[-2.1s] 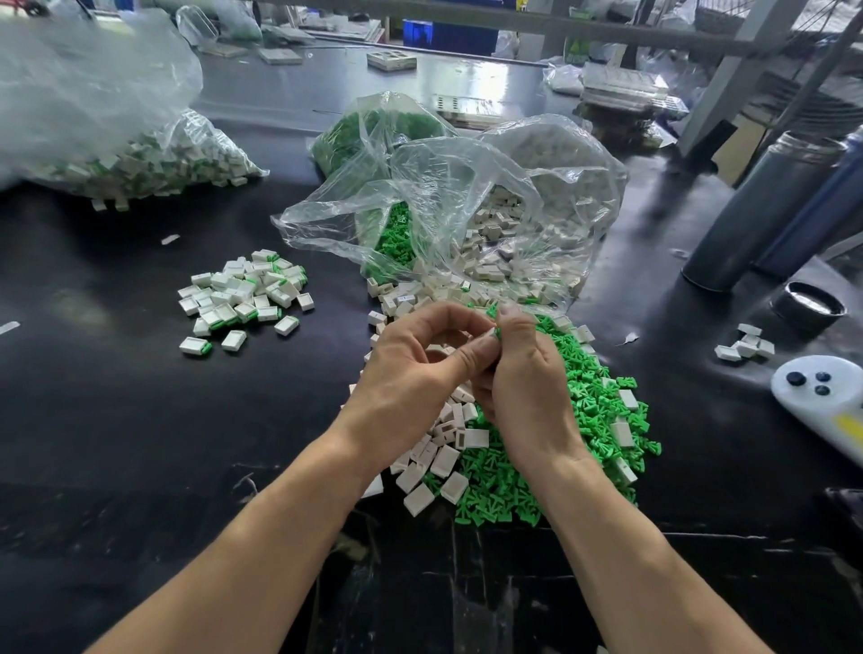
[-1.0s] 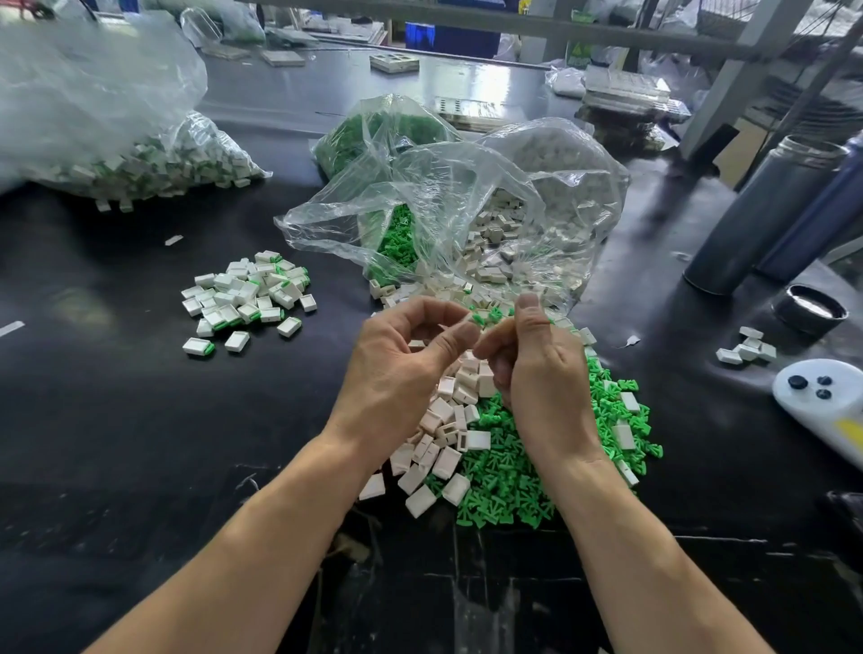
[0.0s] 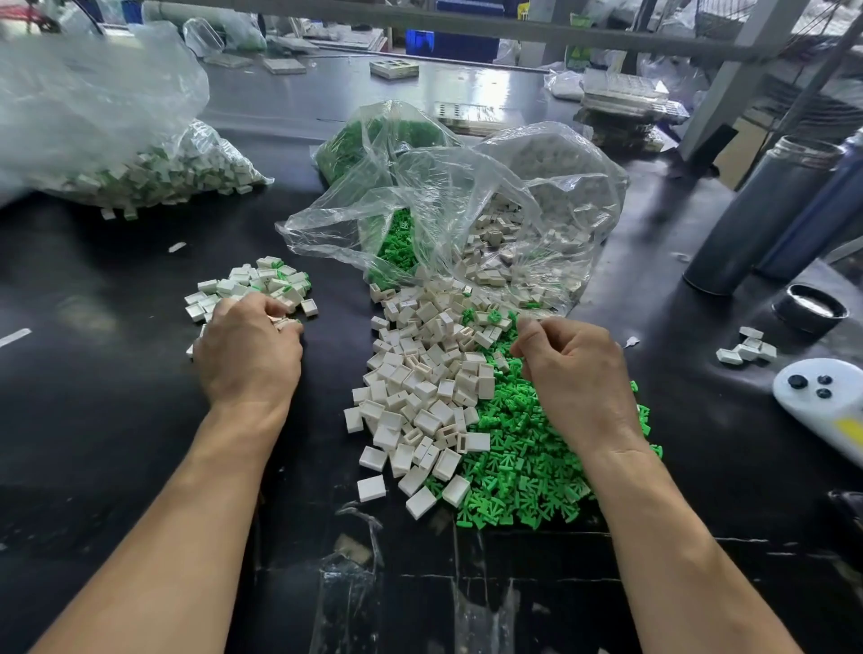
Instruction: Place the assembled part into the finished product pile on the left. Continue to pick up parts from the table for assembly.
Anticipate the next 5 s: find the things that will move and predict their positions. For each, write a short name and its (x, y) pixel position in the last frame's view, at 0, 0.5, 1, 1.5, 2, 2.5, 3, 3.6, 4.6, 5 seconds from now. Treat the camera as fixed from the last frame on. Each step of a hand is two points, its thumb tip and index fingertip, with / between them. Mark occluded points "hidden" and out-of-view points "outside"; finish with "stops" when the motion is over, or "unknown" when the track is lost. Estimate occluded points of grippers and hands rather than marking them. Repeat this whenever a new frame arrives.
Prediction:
white plastic housing: hidden hidden (392, 327) (450, 327) (455, 333) stops
green plastic insert: hidden hidden hidden (470, 321) (473, 328) (473, 333) (470, 333) (474, 328) (464, 338) (464, 332)
left hand: (293, 322)/(284, 311) (386, 341)/(389, 331) (399, 323)/(389, 326) (453, 345)/(452, 317) (464, 352)/(458, 323) (465, 355)/(459, 326) (466, 353)/(459, 327) (462, 347)/(464, 320) (449, 349)/(458, 337) (445, 344)/(454, 330)
right hand: (523, 312)/(515, 359) (521, 353)/(525, 355) (518, 333)/(522, 340) (478, 325)/(477, 327) (480, 322)/(479, 333) (480, 323)/(480, 338) (476, 329)/(477, 335) (479, 335)/(479, 322) (468, 350)/(462, 339) (465, 339)/(470, 327)

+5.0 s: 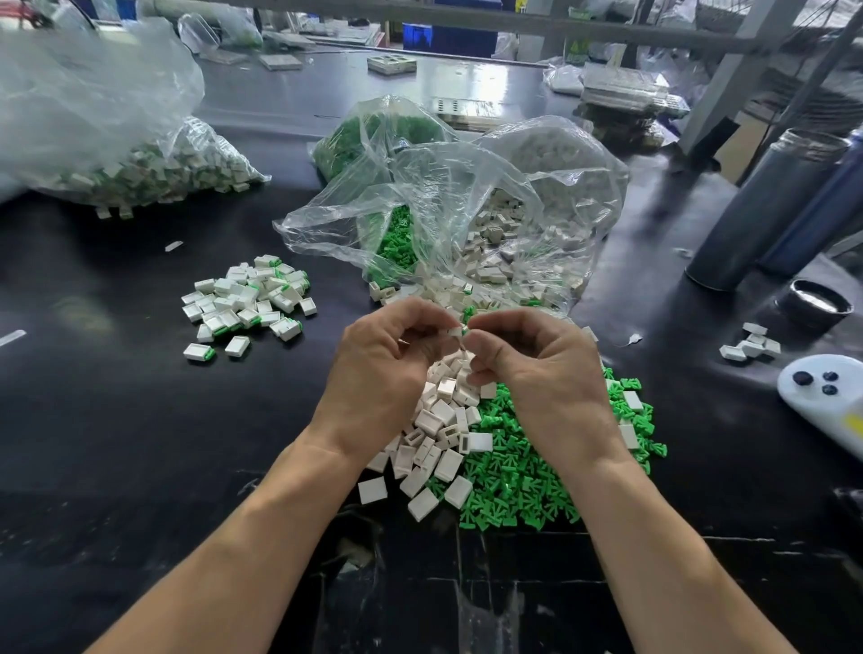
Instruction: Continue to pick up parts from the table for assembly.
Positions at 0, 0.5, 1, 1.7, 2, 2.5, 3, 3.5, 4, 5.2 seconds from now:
white plastic housing: (457, 332) (454, 325) (458, 339) (456, 318) (478, 346) (489, 343) (486, 339) (484, 338) (484, 337) (440, 325)
green plastic insert: (465, 330) (466, 322) (468, 339) (472, 315) (494, 342) (500, 338) (498, 334) hidden hidden hidden
left hand: (446, 343)/(456, 328) (451, 336)/(456, 323) (448, 346)/(466, 329) (458, 330)/(462, 320) (482, 351)/(483, 346) (490, 349)/(493, 342) (493, 346)/(494, 337) (488, 346)/(493, 338) (488, 347)/(494, 339) (449, 336)/(449, 318)
right hand: (466, 338)/(471, 326) (471, 335)/(469, 322) (474, 345)/(469, 335) (495, 304)/(476, 304) (525, 288)/(466, 342) (510, 300)/(460, 358) (511, 309)/(472, 370) (513, 307)/(461, 370) (510, 309)/(458, 366) (493, 319)/(492, 314)

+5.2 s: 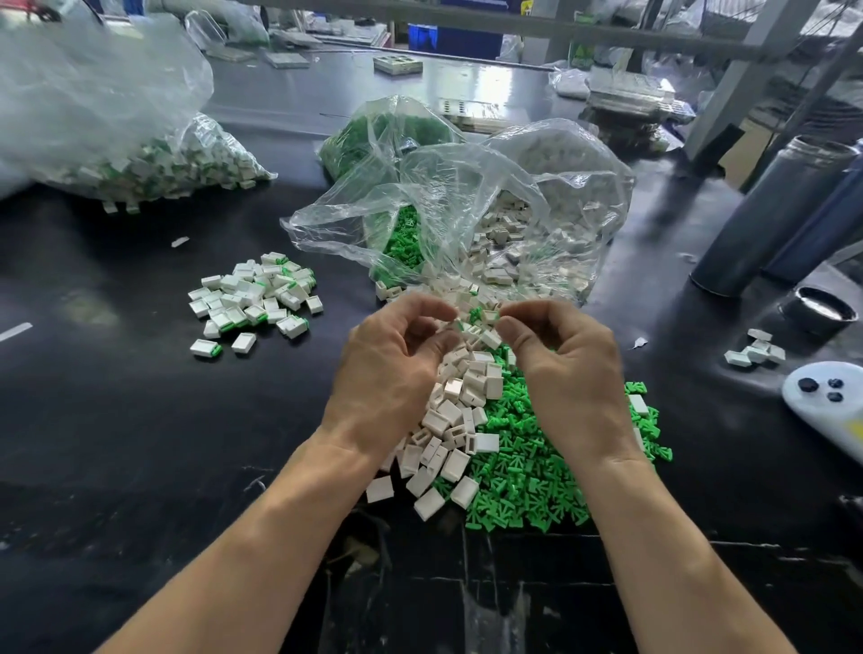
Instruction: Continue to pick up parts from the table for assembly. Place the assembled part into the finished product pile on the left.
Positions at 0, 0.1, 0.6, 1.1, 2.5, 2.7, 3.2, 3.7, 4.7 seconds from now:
white plastic housing: (452, 325) hidden hidden hidden (284, 321) stops
white plastic housing: hidden hidden hidden hidden (450, 326) (462, 333) (468, 343) (471, 340) (469, 335)
green plastic insert: hidden hidden hidden hidden hidden (518, 329) (480, 329) (484, 330) (477, 332)
left hand: (457, 336)/(457, 318) (427, 330)/(426, 314) (300, 319)/(302, 311) (366, 323)/(377, 293) (461, 340)/(448, 312) (477, 351)/(469, 320) (482, 359)/(473, 328) (482, 361)/(475, 340) (462, 346)/(471, 332)
right hand: (501, 320)/(501, 315) (510, 318)/(509, 319) (537, 316)/(530, 334) (542, 345)/(541, 346) (536, 319)/(531, 327) (529, 322)/(522, 316) (492, 328)/(486, 322) (489, 336)/(488, 321) (478, 345)/(479, 338)

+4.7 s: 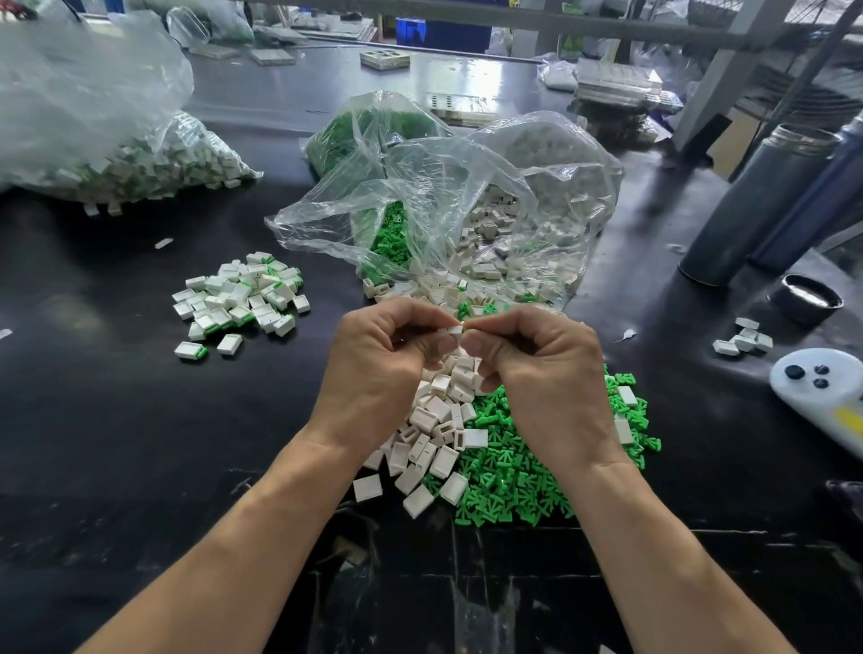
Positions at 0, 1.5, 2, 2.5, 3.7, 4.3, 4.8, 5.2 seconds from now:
white plastic housing: (454, 330) (493, 336) (489, 331) (490, 328) (455, 334) (359, 332) (294, 331) (294, 331)
green plastic insert: (462, 328) (501, 332) (495, 326) hidden hidden (310, 325) hidden hidden
left hand: (449, 341)/(456, 328) (490, 344)/(492, 342) (489, 339)/(493, 332) (495, 336)/(496, 332) (474, 339)/(465, 322) (306, 325)/(301, 314) (387, 329)/(386, 315) (389, 335)/(387, 333)
right hand: (464, 341)/(464, 334) (509, 285)/(439, 316) (503, 301)/(440, 304) (505, 296)/(445, 312) (469, 318)/(466, 329) (522, 318)/(527, 341) (523, 342)/(531, 334) (515, 348)/(517, 347)

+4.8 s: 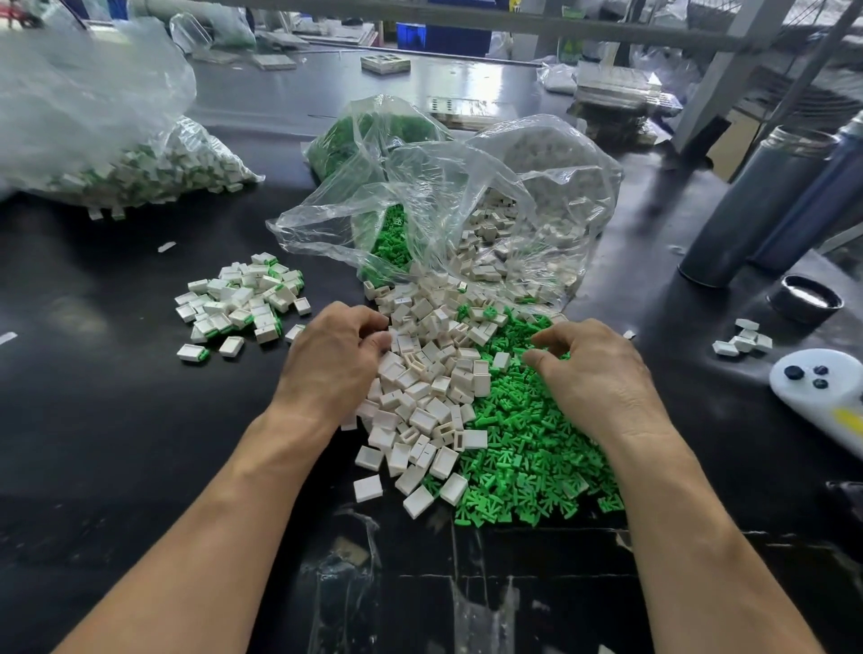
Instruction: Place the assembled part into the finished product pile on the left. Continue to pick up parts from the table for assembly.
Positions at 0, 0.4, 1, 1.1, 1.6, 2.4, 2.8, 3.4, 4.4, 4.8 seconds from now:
white plastic housing: hidden hidden (411, 313) (421, 315) (447, 319) (443, 326) (441, 319) (451, 331) stops
green plastic insert: hidden hidden hidden (509, 313) (477, 308) (464, 327) (469, 315) (462, 323) (457, 332) (457, 328)
left hand: (387, 330)/(386, 317) (389, 337)/(388, 335) (412, 309)/(411, 314) (415, 309)/(414, 312) (453, 332)/(445, 314) (459, 337)/(455, 311) (449, 332)/(462, 310) (459, 344)/(458, 331) (449, 337)/(448, 323) (447, 336)/(448, 324)
right hand: (522, 344)/(531, 335) (514, 349)/(517, 349) (518, 322)/(517, 327) (511, 314)/(508, 317) (489, 315)/(485, 307) (475, 321)/(473, 314) (478, 317)/(477, 312) (474, 321)/(470, 318) (461, 339)/(462, 332) (460, 333)/(463, 332)

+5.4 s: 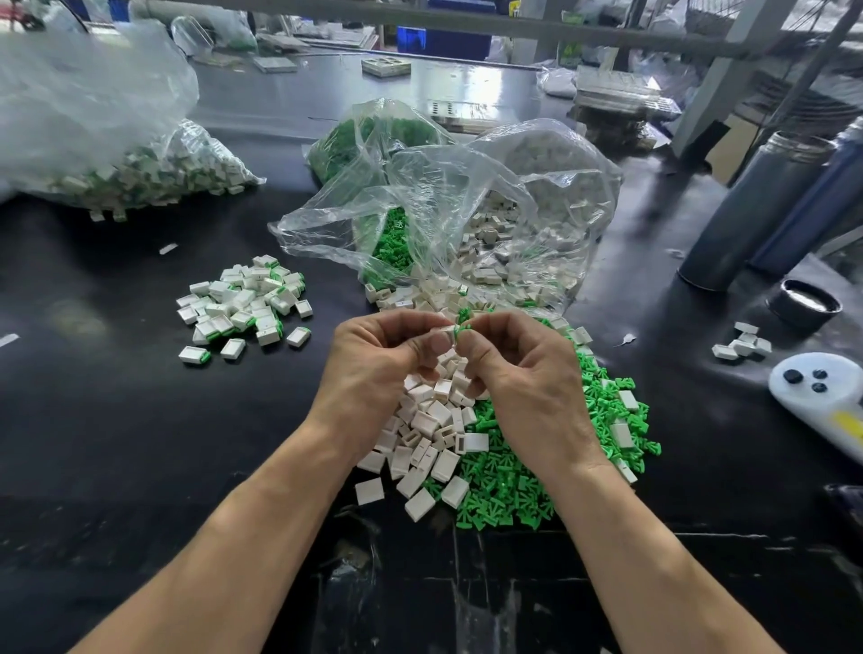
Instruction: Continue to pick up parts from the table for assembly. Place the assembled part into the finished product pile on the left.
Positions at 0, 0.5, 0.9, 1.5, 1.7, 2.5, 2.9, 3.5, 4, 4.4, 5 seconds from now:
white plastic housing: (448, 332) (450, 335) (451, 326) (476, 337) (480, 334) (490, 329) (477, 322) (457, 332) (353, 329) (294, 327) (249, 341)
green plastic insert: (456, 330) (461, 333) (462, 325) (485, 333) (488, 329) (498, 323) (487, 317) (388, 327) (330, 334) (302, 327) hidden
left hand: (454, 340)/(455, 331) (451, 342)/(452, 333) (451, 335)/(451, 321) (477, 344)/(478, 337) (481, 341)/(481, 335) (499, 338)/(496, 330) (484, 331)/(476, 322) (470, 340)/(462, 327) (328, 330)/(326, 336) (291, 327)/(295, 335) (356, 324)/(363, 297)
right hand: (463, 334)/(462, 338) (462, 345)/(463, 341) (473, 333)/(465, 324) (494, 295)/(436, 356) (498, 295)/(441, 353) (507, 315)/(449, 335) (515, 287)/(463, 347) (472, 318)/(467, 328) (516, 324)/(518, 339) (527, 333)/(530, 334) (530, 345)/(533, 335)

